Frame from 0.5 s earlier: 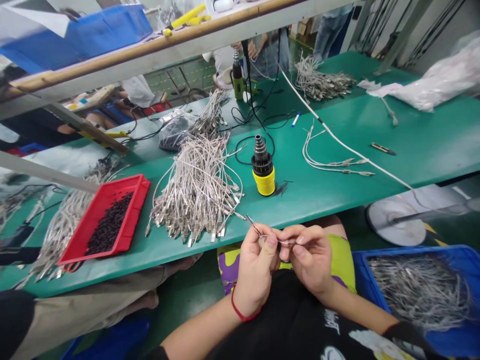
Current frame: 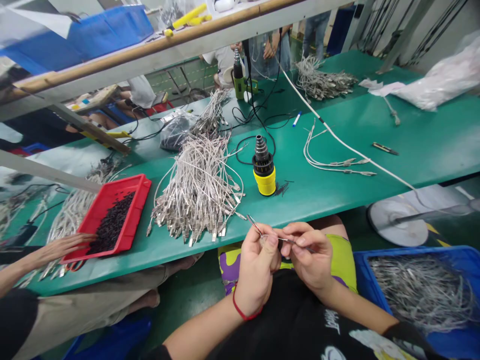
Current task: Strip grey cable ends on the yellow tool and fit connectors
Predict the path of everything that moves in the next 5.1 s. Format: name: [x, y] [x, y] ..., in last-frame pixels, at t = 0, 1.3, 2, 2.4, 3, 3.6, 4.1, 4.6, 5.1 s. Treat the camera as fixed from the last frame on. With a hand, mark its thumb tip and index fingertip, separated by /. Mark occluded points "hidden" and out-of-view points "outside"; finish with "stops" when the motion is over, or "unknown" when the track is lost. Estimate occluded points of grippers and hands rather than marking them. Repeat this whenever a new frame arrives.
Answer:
grey braided cable: [271, 238] [282, 254] [282, 254] [280, 252] [280, 251] [281, 253] [280, 253] [280, 254] [264, 260]
left hand: [274, 233]/[274, 239] [272, 255]/[276, 258] [277, 255]/[280, 261] [275, 252]/[275, 260] [274, 248]/[276, 260] [274, 248]/[275, 261] [274, 249]/[275, 259] [274, 249]/[275, 259] [262, 249]/[283, 266]
right hand: [291, 249]/[300, 247] [303, 253]/[306, 251] [293, 255]/[296, 254] [290, 255]/[292, 253] [288, 255]/[287, 254] [287, 254]/[287, 253] [289, 255]/[288, 254] [289, 254]/[288, 255] [327, 238]/[314, 222]

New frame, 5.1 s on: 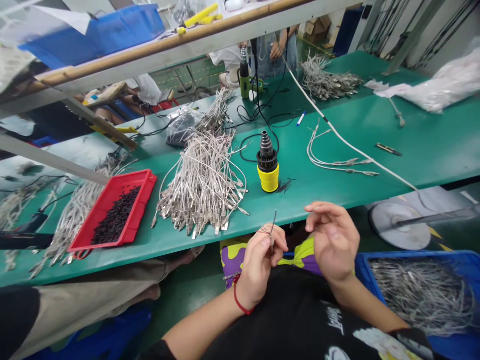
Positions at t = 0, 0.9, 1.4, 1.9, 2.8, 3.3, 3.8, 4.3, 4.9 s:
grey braided cable: [269, 246] [285, 234] [278, 231] [283, 233] [283, 245] [282, 248] [289, 235] [272, 194] [274, 192]
left hand: [266, 236]/[286, 252] [287, 237]/[286, 240] [277, 228]/[268, 235] [280, 227]/[276, 217] [282, 234]/[276, 227] [281, 233]/[273, 221] [266, 244]/[278, 262] [251, 224]/[255, 228] [254, 220]/[260, 222]
right hand: [329, 226]/[317, 212] [290, 237]/[287, 239] [276, 238]/[272, 244] [287, 235]/[286, 253] [289, 240]/[287, 256] [288, 239]/[286, 255] [296, 187]/[293, 203] [281, 122]/[283, 139] [273, 128]/[275, 146]

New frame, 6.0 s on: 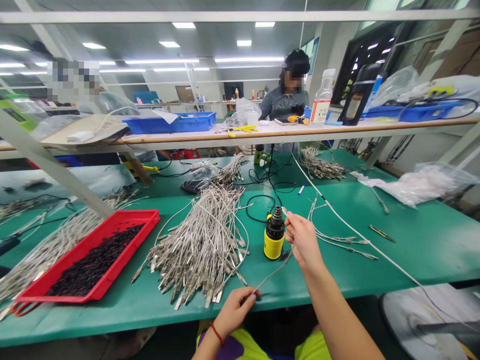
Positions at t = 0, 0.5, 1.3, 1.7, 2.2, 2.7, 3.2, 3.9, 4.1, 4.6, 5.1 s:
grey braided cable: [283, 265] [285, 264] [285, 265] [285, 265] [285, 264] [305, 277] [296, 265] stops
left hand: [256, 296]/[261, 297] [257, 296]/[261, 298] [257, 297]/[262, 299] [257, 296]/[262, 300] [257, 297]/[262, 299] [286, 295]/[296, 303] [281, 285]/[291, 287] [279, 284]/[290, 287] [280, 285]/[290, 288] [280, 286]/[288, 293] [280, 285]/[289, 292]
right hand: [288, 212]/[288, 225] [291, 212]/[290, 224] [296, 213]/[294, 226] [297, 214]/[296, 226] [300, 215]/[299, 227] [295, 223]/[293, 222] [288, 219]/[287, 222] [285, 217]/[285, 222] [284, 218]/[284, 223] [284, 220]/[285, 225] [283, 223]/[283, 227]

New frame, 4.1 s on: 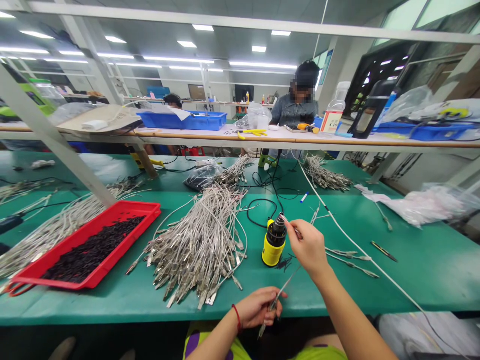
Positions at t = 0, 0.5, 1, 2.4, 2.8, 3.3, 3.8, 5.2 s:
grey braided cable: [295, 272] [295, 272] [295, 272] [289, 278] [295, 266] [294, 266] [292, 266] outside
left hand: [277, 294]/[287, 298] [277, 295]/[285, 303] [277, 294]/[285, 303] [277, 294]/[285, 302] [276, 295]/[284, 302] [276, 294]/[284, 302] [276, 294]/[284, 303] outside
right hand: [288, 225]/[288, 230] [288, 228]/[288, 233] [287, 231]/[286, 235] [286, 239]/[286, 243] [311, 220]/[307, 230] [306, 219]/[304, 228] [299, 219]/[297, 228] outside

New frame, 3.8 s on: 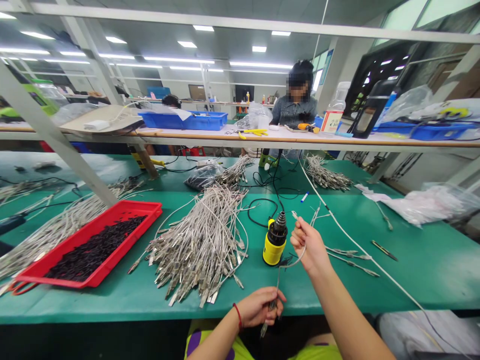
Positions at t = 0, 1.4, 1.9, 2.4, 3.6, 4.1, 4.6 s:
grey braided cable: [293, 264] outside outside outside outside outside [326, 294]
left hand: [277, 292]/[285, 301] outside outside outside outside outside outside/[320, 345]
right hand: [300, 217]/[298, 226] outside unknown

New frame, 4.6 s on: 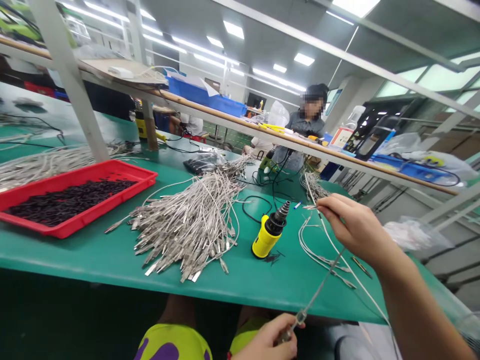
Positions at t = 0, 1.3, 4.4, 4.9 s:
grey braided cable: [329, 272] [320, 257] [332, 313] [265, 329]
left hand: [304, 353]/[306, 330] [303, 357]/[299, 308] unknown
right hand: [323, 212]/[316, 211] [309, 206]/[298, 210] [352, 279]/[332, 278] [270, 332]/[268, 334]

